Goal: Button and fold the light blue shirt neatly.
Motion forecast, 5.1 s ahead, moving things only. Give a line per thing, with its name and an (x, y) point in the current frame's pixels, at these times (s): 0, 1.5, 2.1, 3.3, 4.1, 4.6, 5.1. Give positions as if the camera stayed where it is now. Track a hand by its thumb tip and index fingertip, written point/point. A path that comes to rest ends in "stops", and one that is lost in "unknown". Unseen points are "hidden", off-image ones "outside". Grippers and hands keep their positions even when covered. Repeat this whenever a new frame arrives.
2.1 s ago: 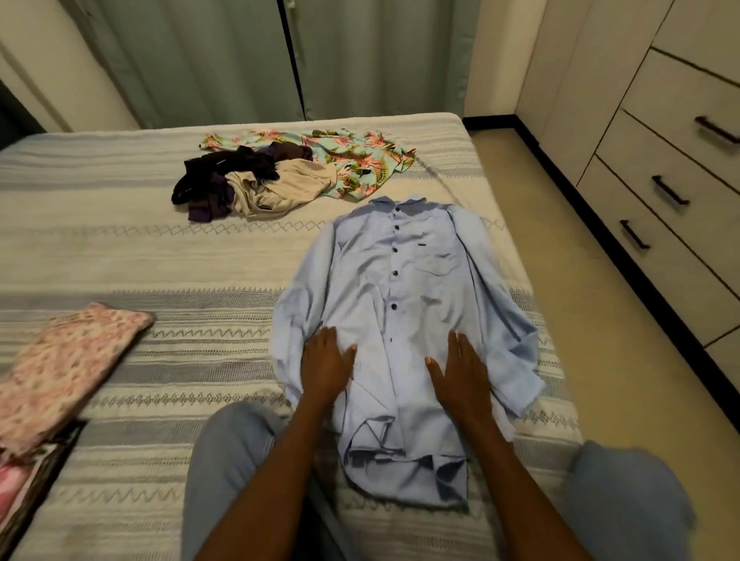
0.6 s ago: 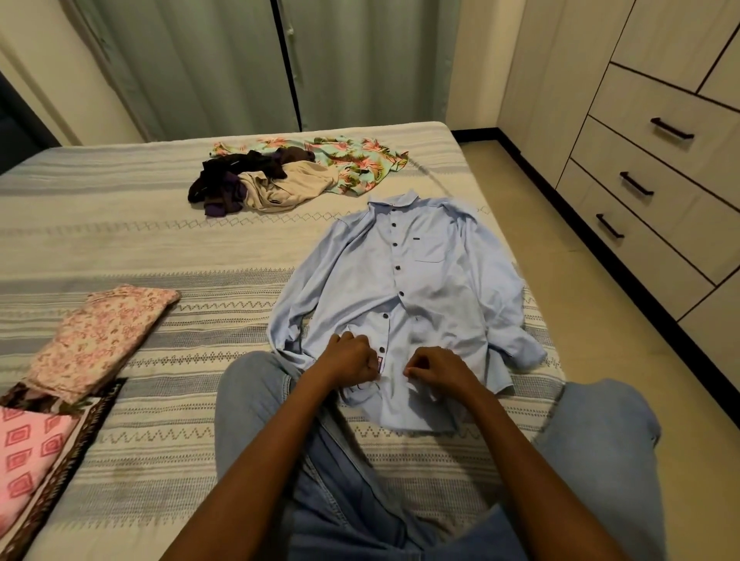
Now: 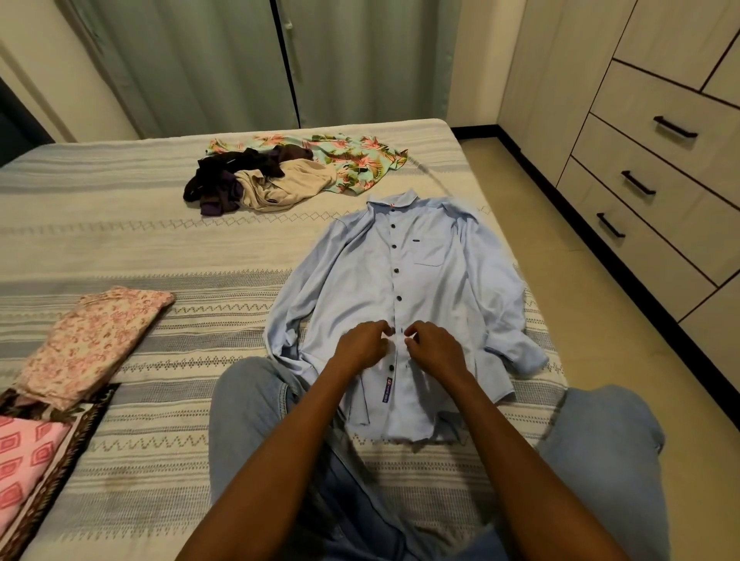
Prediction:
left hand: (385, 340)/(388, 335) (392, 328)/(389, 332) (392, 332)/(398, 333) (391, 329)/(391, 318) (399, 318)/(399, 308) (398, 318)/(390, 311) (390, 332)/(391, 336)
right hand: (406, 338)/(408, 334) (413, 322)/(414, 329) (408, 324)/(407, 324) (404, 327)/(407, 323) (410, 321)/(407, 316) (408, 321)/(407, 318) (405, 345)/(407, 346)

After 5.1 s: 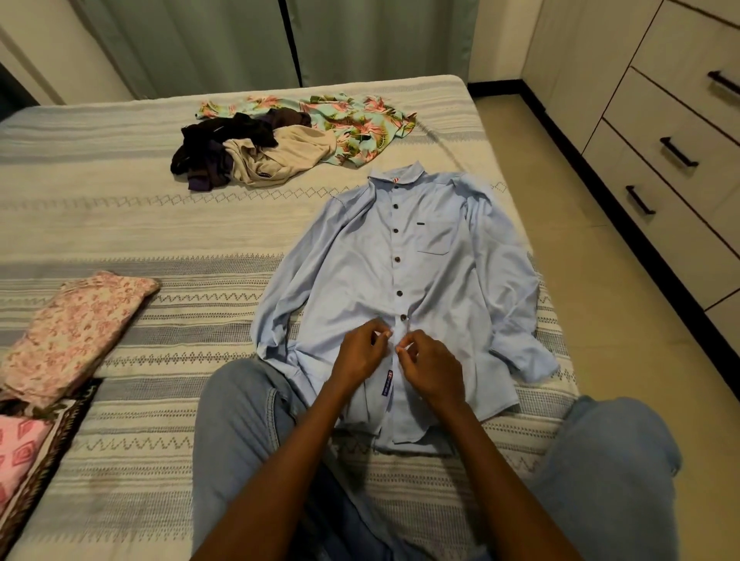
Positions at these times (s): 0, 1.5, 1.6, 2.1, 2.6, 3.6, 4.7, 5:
light blue button-up shirt: (399, 298) (397, 303) (396, 302) (397, 303) (397, 301) (398, 303) (401, 274) (402, 259)
left hand: (386, 331)/(387, 335) (394, 363)/(397, 371) (395, 362)/(397, 369) (393, 361)/(397, 367) (393, 354)/(399, 358) (369, 339)/(374, 334) (360, 196)/(349, 191) (336, 169)/(336, 172)
right hand: (401, 348)/(404, 347) (406, 364)/(406, 364) (408, 365)/(406, 363) (408, 360)/(404, 355) (401, 360)/(402, 354) (413, 345)/(418, 348) (458, 185)/(460, 177) (468, 162)/(464, 165)

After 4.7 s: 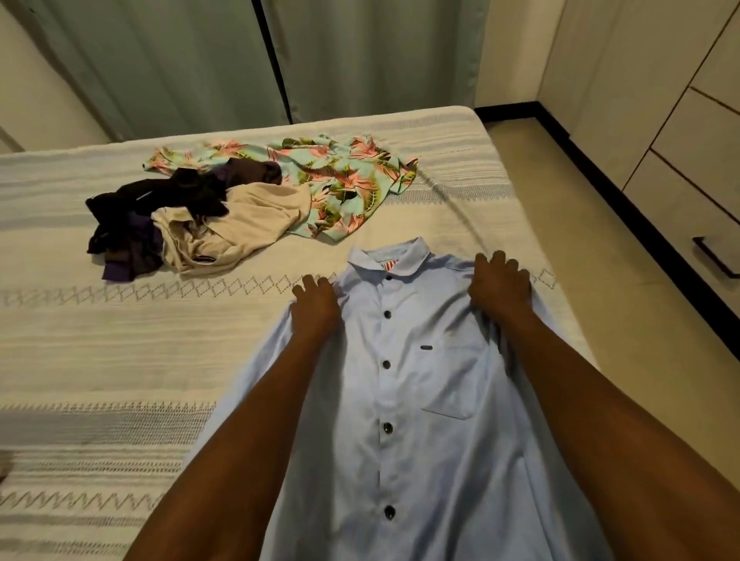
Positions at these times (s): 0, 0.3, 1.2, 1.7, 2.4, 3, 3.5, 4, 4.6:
light blue button-up shirt: (399, 422) (398, 418) outside hidden (339, 228) outside (387, 394) (397, 448) (400, 530)
left hand: (336, 296)/(320, 286) (290, 274)/(292, 274) unknown
right hand: (481, 278)/(484, 263) (500, 258)/(494, 260) unknown

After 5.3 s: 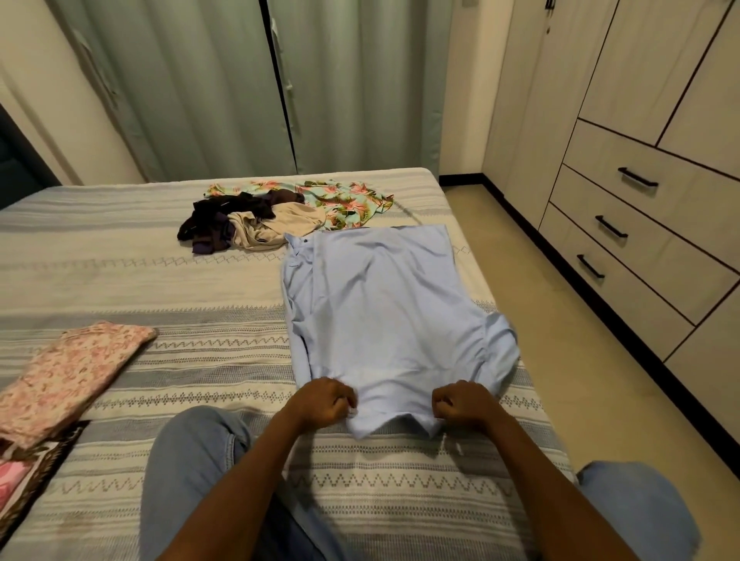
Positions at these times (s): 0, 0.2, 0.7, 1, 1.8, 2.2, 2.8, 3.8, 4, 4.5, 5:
light blue button-up shirt: (391, 320) (386, 323) (387, 314) (391, 311) (388, 307) (374, 308) (390, 312) (384, 311) (381, 302) stops
left hand: (347, 399)/(356, 405) (318, 362)/(331, 367) (263, 339)/(267, 341) (253, 342)/(256, 348) (261, 310)/(265, 317) (158, 330)/(159, 332) (292, 395)/(294, 383) (295, 285)/(295, 292) (313, 274)/(302, 284) (297, 274)/(294, 281) (299, 306)/(289, 315)
right hand: (437, 407)/(442, 413) (414, 379)/(420, 389) (321, 329)/(316, 321) (296, 317)/(303, 317) (288, 304)/(305, 319) (259, 316)/(253, 312) (300, 378)/(318, 381) (329, 271)/(331, 275) (326, 255)/(324, 250) (312, 247)/(309, 248) (302, 291)/(295, 292)

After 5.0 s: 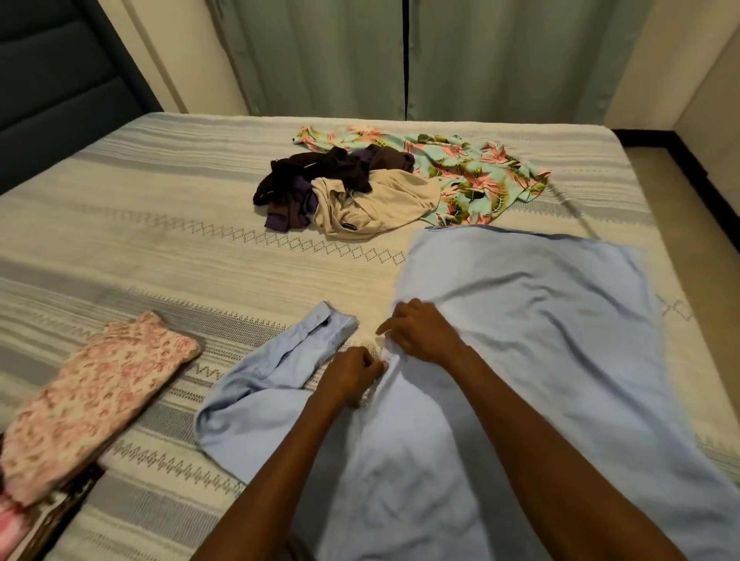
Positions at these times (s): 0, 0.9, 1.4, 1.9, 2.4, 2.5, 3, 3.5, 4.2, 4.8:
light blue button-up shirt: (515, 393) (524, 414) (524, 452) (533, 490) (559, 531) (564, 539) (536, 485) (539, 469) (545, 469) (548, 440)
left hand: (384, 361)/(367, 376) (353, 412)/(361, 401) (512, 511)/(515, 497) outside outside outside (674, 524)/(685, 512) (717, 484)/(733, 486) (705, 475)/(736, 468) (660, 335)/(649, 332)
right hand: (392, 334)/(382, 332) (427, 384)/(426, 365) (687, 513)/(686, 488) outside outside outside outside outside outside (704, 390)/(706, 403)

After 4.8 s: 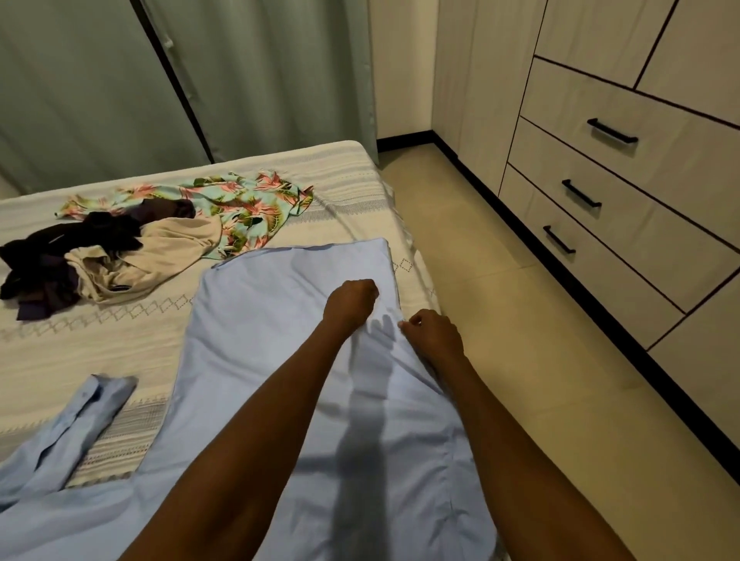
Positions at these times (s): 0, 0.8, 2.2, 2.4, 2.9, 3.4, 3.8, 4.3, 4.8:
light blue button-up shirt: (306, 411) (312, 361) (307, 412) (307, 412) (288, 420) (282, 435) (302, 429) (321, 429) (326, 428)
left hand: (372, 291)/(371, 292) (379, 249)/(376, 255) (226, 410)/(224, 399) (163, 482)/(167, 459) outside outside outside outside outside
right hand: (402, 320)/(412, 328) (397, 265)/(404, 260) (264, 416)/(269, 403) (225, 447)/(224, 427) (128, 482)/(113, 465) (142, 459)/(148, 460) (213, 435)/(195, 438) (266, 450)/(253, 440) (288, 455)/(275, 442)

